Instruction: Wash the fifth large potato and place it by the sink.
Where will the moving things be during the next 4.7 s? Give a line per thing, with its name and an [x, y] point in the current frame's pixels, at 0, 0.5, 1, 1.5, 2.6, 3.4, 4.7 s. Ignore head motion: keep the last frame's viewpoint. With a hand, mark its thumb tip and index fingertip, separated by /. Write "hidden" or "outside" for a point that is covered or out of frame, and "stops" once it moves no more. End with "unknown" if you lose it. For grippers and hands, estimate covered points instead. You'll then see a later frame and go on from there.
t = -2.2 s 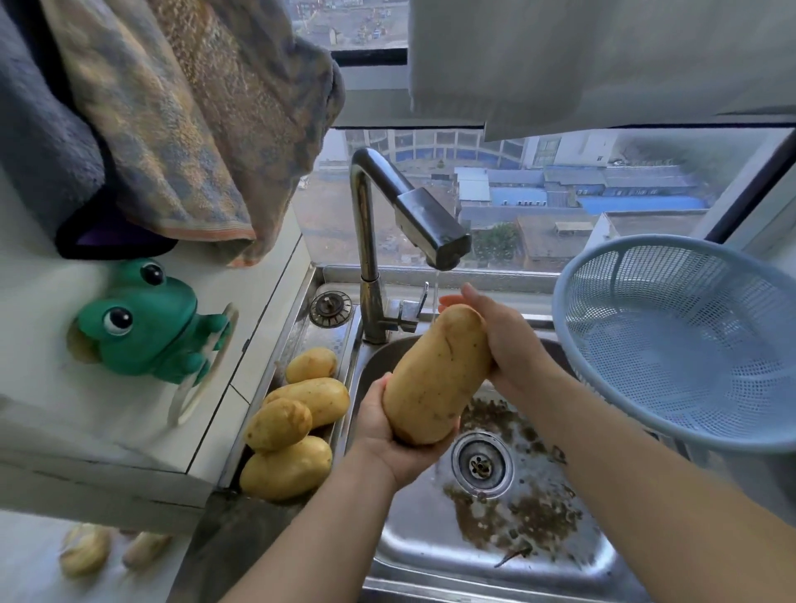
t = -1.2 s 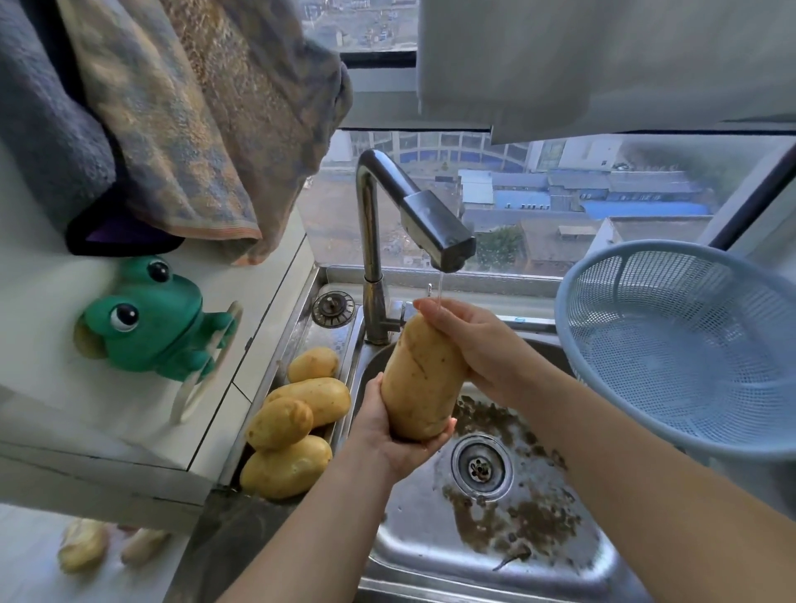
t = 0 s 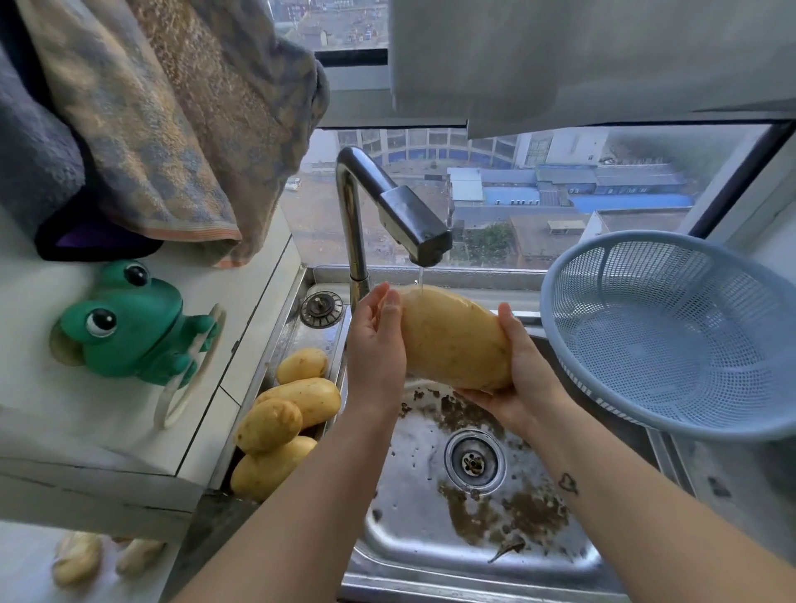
very large oblong potato: [450, 338] [431, 316] [435, 332] [395, 332] [409, 380] [454, 344] [442, 352]
left hand: [394, 283]/[395, 276] [436, 312]/[374, 262] [371, 287]/[373, 288] [391, 294]/[377, 321] [360, 347]/[416, 381] [479, 344]/[426, 313] [464, 366]/[416, 305]
right hand: [493, 304]/[475, 333] [485, 289]/[466, 318] [463, 302]/[439, 326] [439, 305]/[417, 297] [386, 294]/[392, 317] [467, 263]/[466, 278] [451, 273]/[450, 290]

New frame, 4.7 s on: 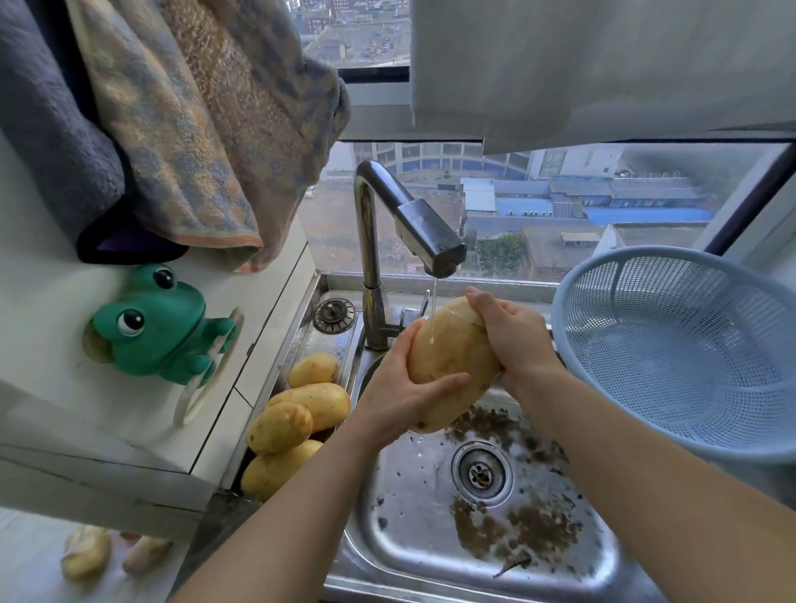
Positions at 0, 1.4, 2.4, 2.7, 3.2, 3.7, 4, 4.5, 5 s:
very large oblong potato: [453, 362] [435, 403] [476, 350] [503, 346] [517, 327] [468, 337] [441, 336] [451, 310] [461, 325]
left hand: [474, 376]/[428, 314] [399, 342]/[451, 381] [408, 324]/[455, 359] [438, 322]/[481, 349] [447, 307]/[463, 331] [418, 312]/[451, 325] [388, 301]/[436, 312] [384, 277]/[432, 287] [395, 264]/[462, 306]
right hand: [463, 284]/[461, 301] [405, 327]/[400, 311] [475, 321]/[485, 317] [526, 311]/[521, 328] [546, 297]/[533, 313] [490, 308]/[486, 322] [468, 301]/[460, 314] [480, 273]/[463, 299] [437, 310]/[469, 262]

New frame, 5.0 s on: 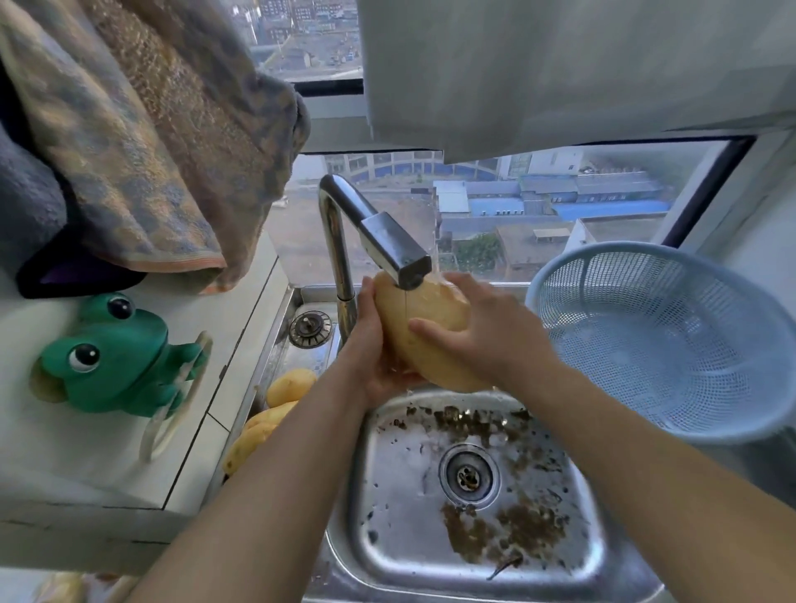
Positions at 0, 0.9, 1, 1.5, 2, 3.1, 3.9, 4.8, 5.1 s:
very large oblong potato: [435, 332] [414, 350] [424, 351] [500, 341] [462, 339] [457, 347] [464, 361] [370, 396] [384, 412]
left hand: [366, 276]/[436, 313] [362, 332]/[415, 353] [371, 328]/[420, 352] [427, 307]/[457, 340] [396, 301]/[443, 326] [394, 271]/[434, 287] [408, 321]/[437, 328] [338, 356]/[385, 370] [420, 382]/[430, 392]
right hand: [410, 320]/[439, 270] [401, 315]/[402, 294] [396, 320]/[410, 294] [479, 311]/[487, 310] [444, 314]/[447, 310] [453, 328]/[422, 321] [468, 333]/[425, 341] [336, 308]/[351, 318] [385, 320]/[369, 343]

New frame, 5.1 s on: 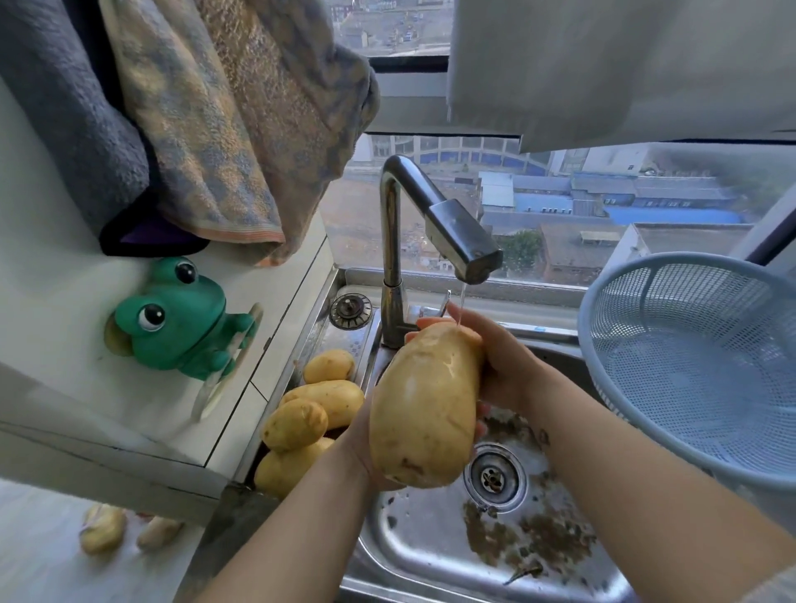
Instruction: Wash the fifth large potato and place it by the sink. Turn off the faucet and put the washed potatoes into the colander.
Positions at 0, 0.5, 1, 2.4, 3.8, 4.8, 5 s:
very large oblong potato: [425, 405] [440, 366] [431, 380] [268, 570] [303, 546] stops
left hand: [467, 380]/[472, 391] [388, 333]/[403, 349] [402, 353]/[381, 352] [263, 513]/[240, 504] [447, 344]/[469, 350] [439, 325]/[461, 331] [459, 378]/[454, 375]
right hand: [434, 311]/[412, 332] [469, 308]/[466, 326] [461, 343]/[470, 345] [308, 547]/[329, 512] [451, 280]/[435, 288] [417, 277]/[416, 285] [443, 333]/[456, 335]

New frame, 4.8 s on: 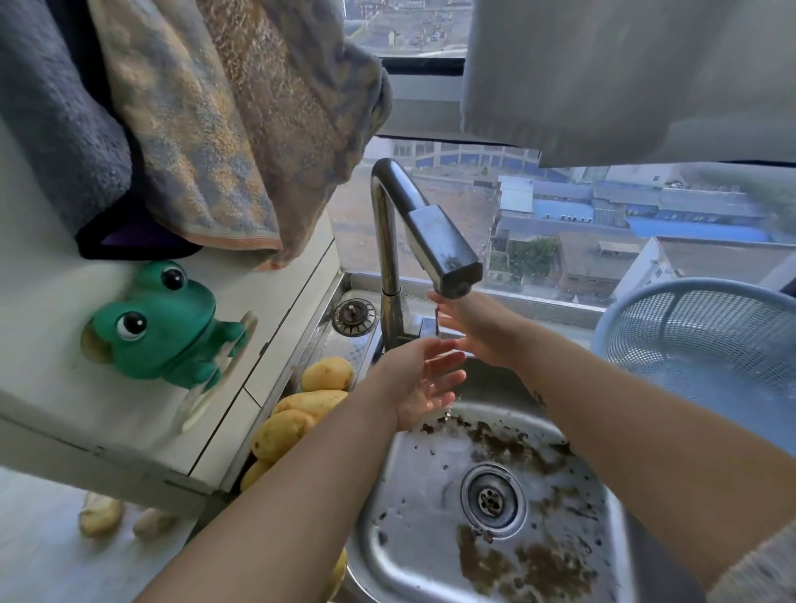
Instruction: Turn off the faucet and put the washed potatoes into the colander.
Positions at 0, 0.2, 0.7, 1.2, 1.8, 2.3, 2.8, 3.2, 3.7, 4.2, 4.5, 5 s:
very large oblong potato: [298, 572] [298, 572] [298, 572] [253, 599] [276, 573] [526, 471] [730, 400] [710, 397] [716, 393] [746, 375] [723, 384] [711, 372]
left hand: [442, 343]/[465, 352] [460, 400]/[455, 399] [419, 500]/[451, 460] [305, 587]/[306, 478] outside/[279, 499] [471, 531]/[519, 422] [662, 430]/[727, 337] [632, 419]/[615, 385] [634, 421]/[616, 387] [634, 418]/[619, 380] [640, 412]/[624, 362] [608, 408]/[591, 355]
right hand: [422, 290]/[421, 298] [446, 351]/[460, 355] [472, 471]/[470, 473] [321, 588]/[332, 510] [298, 575]/[328, 546] [521, 518]/[513, 439] [709, 428]/[766, 369] [697, 396]/[760, 387] [684, 430]/[688, 348] [745, 401]/[735, 326] [728, 423]/[719, 348] [684, 390]/[687, 393]

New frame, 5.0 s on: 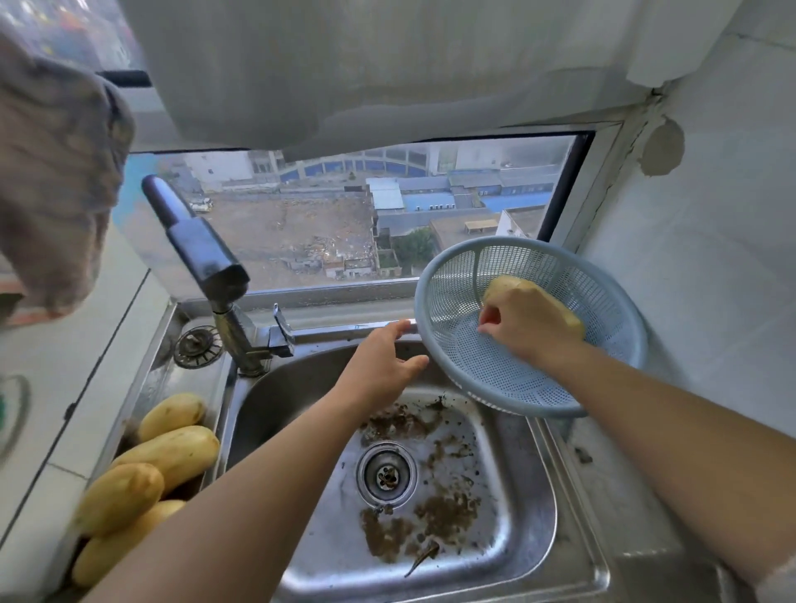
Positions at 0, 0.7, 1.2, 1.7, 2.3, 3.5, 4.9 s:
small speckled oval potato: [119, 497] [119, 497] [121, 486] [211, 438] [409, 336] hidden hidden
plump medium potato: [124, 543] [124, 543] [124, 543] [156, 535] [360, 382] [492, 365] hidden
long medium potato: [168, 459] [168, 459] [168, 459] [168, 459] [168, 459] [168, 459] [132, 502]
left hand: [427, 356]/[411, 316] [119, 514]/[107, 464] [99, 532]/[69, 470] [184, 552]/[145, 493] [387, 417]/[362, 345] [473, 333]/[475, 309] [155, 517]/[125, 458]
right hand: [478, 324]/[482, 326] [149, 529]/[128, 457] [121, 517]/[106, 451] [199, 467]/[212, 406] [394, 362]/[416, 316] [471, 311]/[471, 318] [167, 433]/[171, 388]

